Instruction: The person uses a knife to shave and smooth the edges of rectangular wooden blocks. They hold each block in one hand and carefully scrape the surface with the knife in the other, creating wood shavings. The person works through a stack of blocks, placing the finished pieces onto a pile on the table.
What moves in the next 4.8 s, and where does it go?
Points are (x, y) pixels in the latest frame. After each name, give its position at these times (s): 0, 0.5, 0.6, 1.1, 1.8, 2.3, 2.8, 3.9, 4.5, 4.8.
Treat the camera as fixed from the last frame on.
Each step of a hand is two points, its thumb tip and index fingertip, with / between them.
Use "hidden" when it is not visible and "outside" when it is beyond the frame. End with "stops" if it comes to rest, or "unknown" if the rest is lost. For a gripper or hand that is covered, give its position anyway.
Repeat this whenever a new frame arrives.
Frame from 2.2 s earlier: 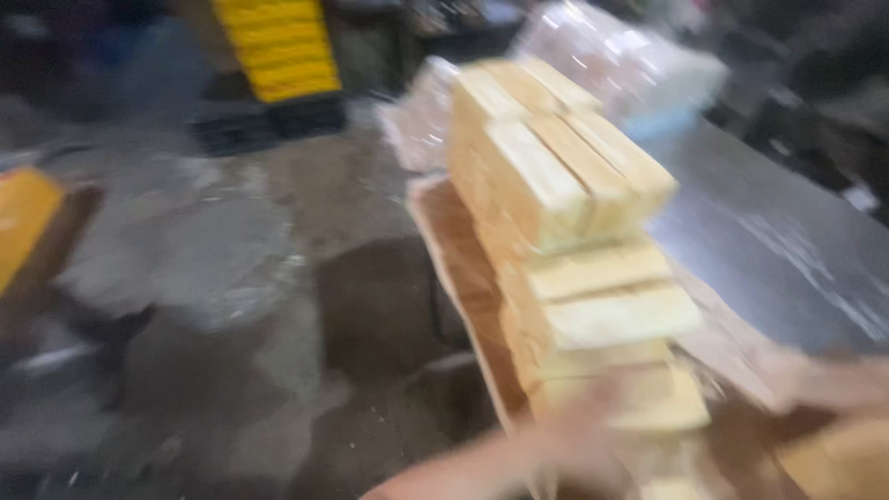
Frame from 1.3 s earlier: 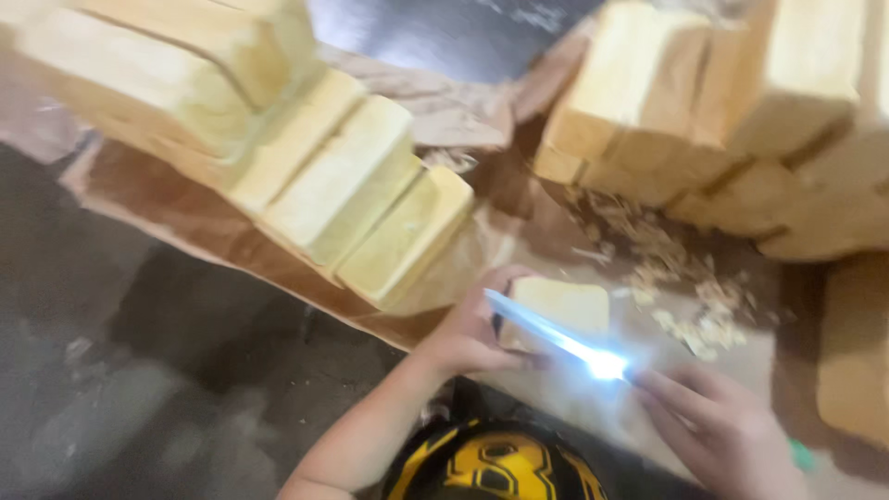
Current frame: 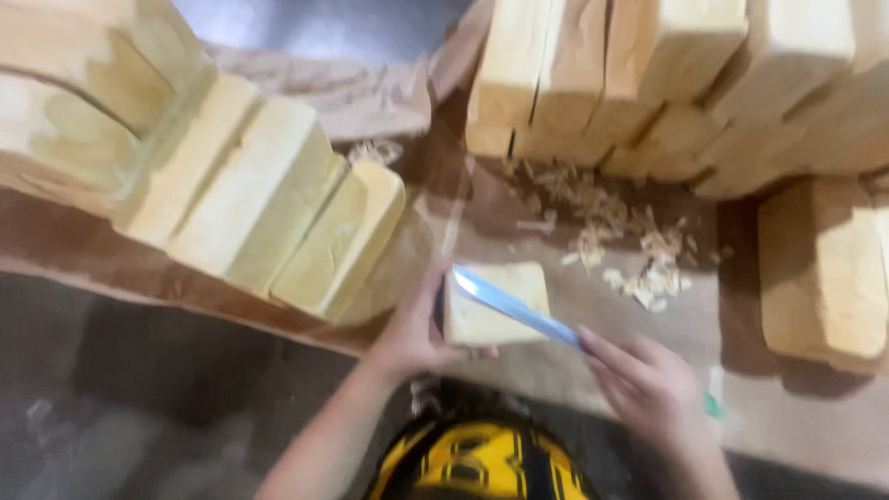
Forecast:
knife with green and yellow handle: (567, 337) (572, 360) (539, 308) (613, 280) (526, 304) (524, 251) (549, 303) (630, 343) (581, 345) (690, 342)
pale rectangular block: (496, 304) (493, 304) (493, 303) (469, 327) (458, 323) (448, 327) (420, 297) (515, 314) (512, 309) (497, 306)
left hand: (496, 360)/(473, 266) (491, 359)/(468, 266) (489, 358)/(467, 264) (505, 330)/(509, 263) (437, 376)/(412, 310) (408, 364)/(353, 344) (420, 346)/(360, 277) (518, 370)/(490, 275) (513, 367)/(485, 273) (498, 347)/(494, 259)
right hand: (611, 365)/(602, 335) (590, 376)/(587, 344) (569, 341)/(566, 310) (608, 330)/(610, 300) (549, 330)/(540, 305) (536, 279)/(530, 252) (540, 307)/(525, 295) (633, 370)/(631, 343) (610, 374)/(607, 346) (678, 363)/(684, 341)

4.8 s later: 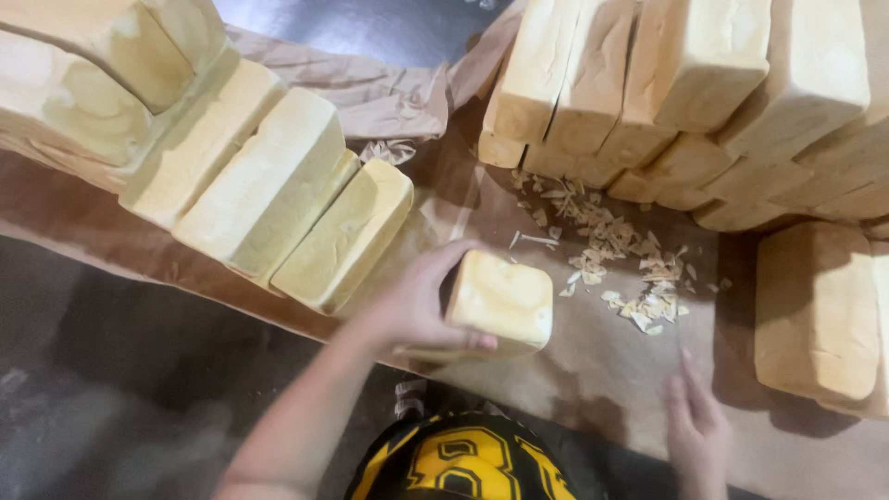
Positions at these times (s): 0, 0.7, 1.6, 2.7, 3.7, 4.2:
knife with green and yellow handle: (683, 354) (532, 260) (552, 336) (593, 326) (500, 300) (481, 272)
pale rectangular block: (497, 306) (431, 287) (406, 299) (442, 319) (335, 184) (312, 192)
left hand: (496, 347)/(496, 258) (402, 364)/(348, 295) (415, 400)/(411, 347) (450, 343)/(431, 270) (359, 230)/(342, 169) (331, 260)/(300, 204)
right hand: (670, 374)/(677, 353) (531, 280)/(523, 265) (560, 355)/(558, 339) (594, 351)/(599, 324) (517, 318)/(511, 298) (496, 279)/(501, 271)

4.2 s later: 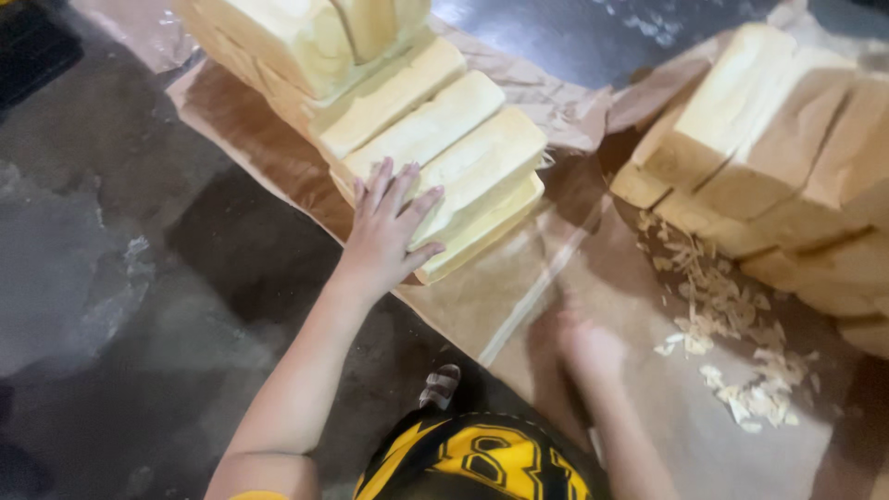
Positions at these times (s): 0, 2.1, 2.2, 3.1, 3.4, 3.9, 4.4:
knife with green and yellow handle: (567, 306) hidden hidden hidden (654, 355) (619, 363) (701, 380)
golden rectangular block: hidden hidden hidden hidden (573, 311) (575, 335) (571, 338)

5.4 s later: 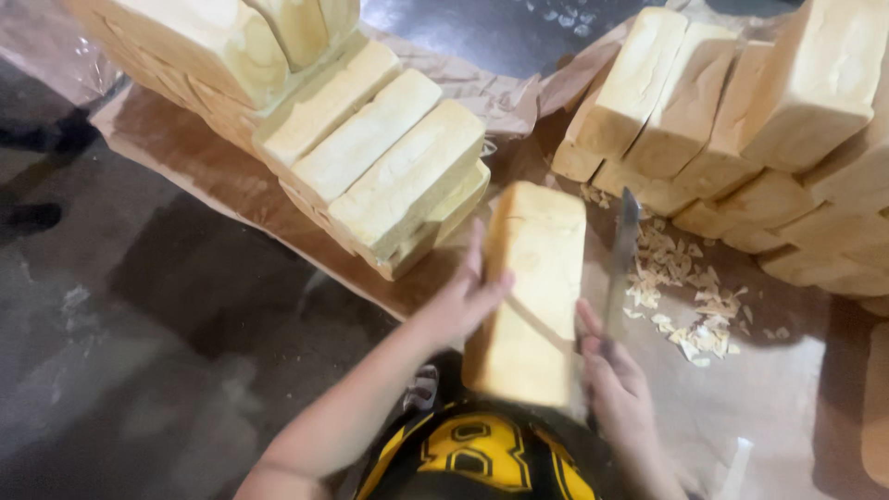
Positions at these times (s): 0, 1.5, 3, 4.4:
knife with green and yellow handle: (611, 312) (670, 369) (765, 425) (571, 398)
golden rectangular block: (528, 294) (590, 348) (552, 332) (493, 294)
left hand: (515, 286)/(477, 225) (576, 389)/(577, 286) (566, 366)/(570, 273) (476, 385)/(472, 328)
right hand: (593, 355)/(585, 322) (681, 387)/(677, 355) (742, 439)/(759, 411) (585, 429)/(570, 386)

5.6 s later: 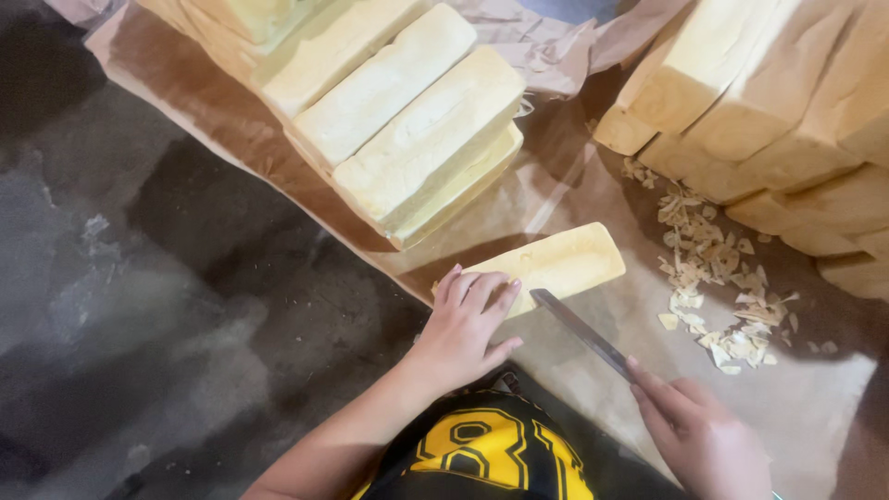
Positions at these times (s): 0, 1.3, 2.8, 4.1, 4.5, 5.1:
knife with green and yellow handle: (625, 371) (627, 360) (564, 344) (687, 375) stops
golden rectangular block: (535, 274) (532, 273) (528, 281) (513, 273) (513, 270) (537, 288)
left hand: (517, 345)/(517, 284) (478, 325)/(449, 307) (489, 337)/(442, 264) (445, 322)/(419, 293) (533, 359)/(539, 325) (487, 315)/(493, 247)
right hand: (632, 392)/(632, 359) (644, 395)/(646, 373) (584, 381)/(576, 342) (583, 328)/(586, 301) (628, 274)/(630, 280) (559, 284)/(544, 269)

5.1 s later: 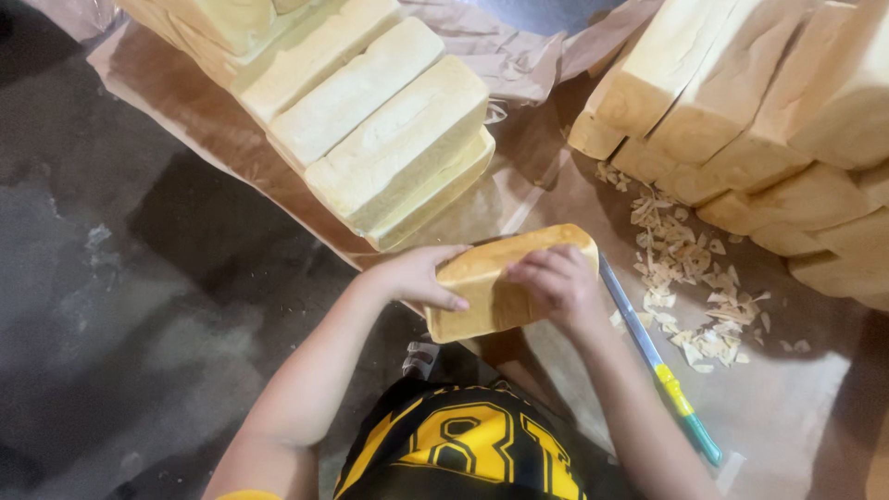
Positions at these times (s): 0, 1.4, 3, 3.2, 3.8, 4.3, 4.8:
knife with green and yellow handle: (656, 361) (656, 361) (656, 361) (656, 361) (544, 359) (511, 342) (505, 339)
golden rectangular block: (507, 282) (421, 23) outside stops
golden rectangular block: hidden hidden outside (547, 329) (422, 252) (472, 281) (466, 278)
left hand: (462, 311)/(469, 247) (357, 85)/(336, 22) (600, 387)/(627, 268) (549, 409)/(597, 294) (416, 303)/(405, 208) (458, 329)/(457, 232) (450, 318)/(450, 224)
right hand: (531, 280)/(515, 265) (482, 86)/(546, 41) outside (684, 378)/(717, 355) (575, 380)/(579, 371) (552, 398)/(547, 349) (531, 359)/(526, 319)

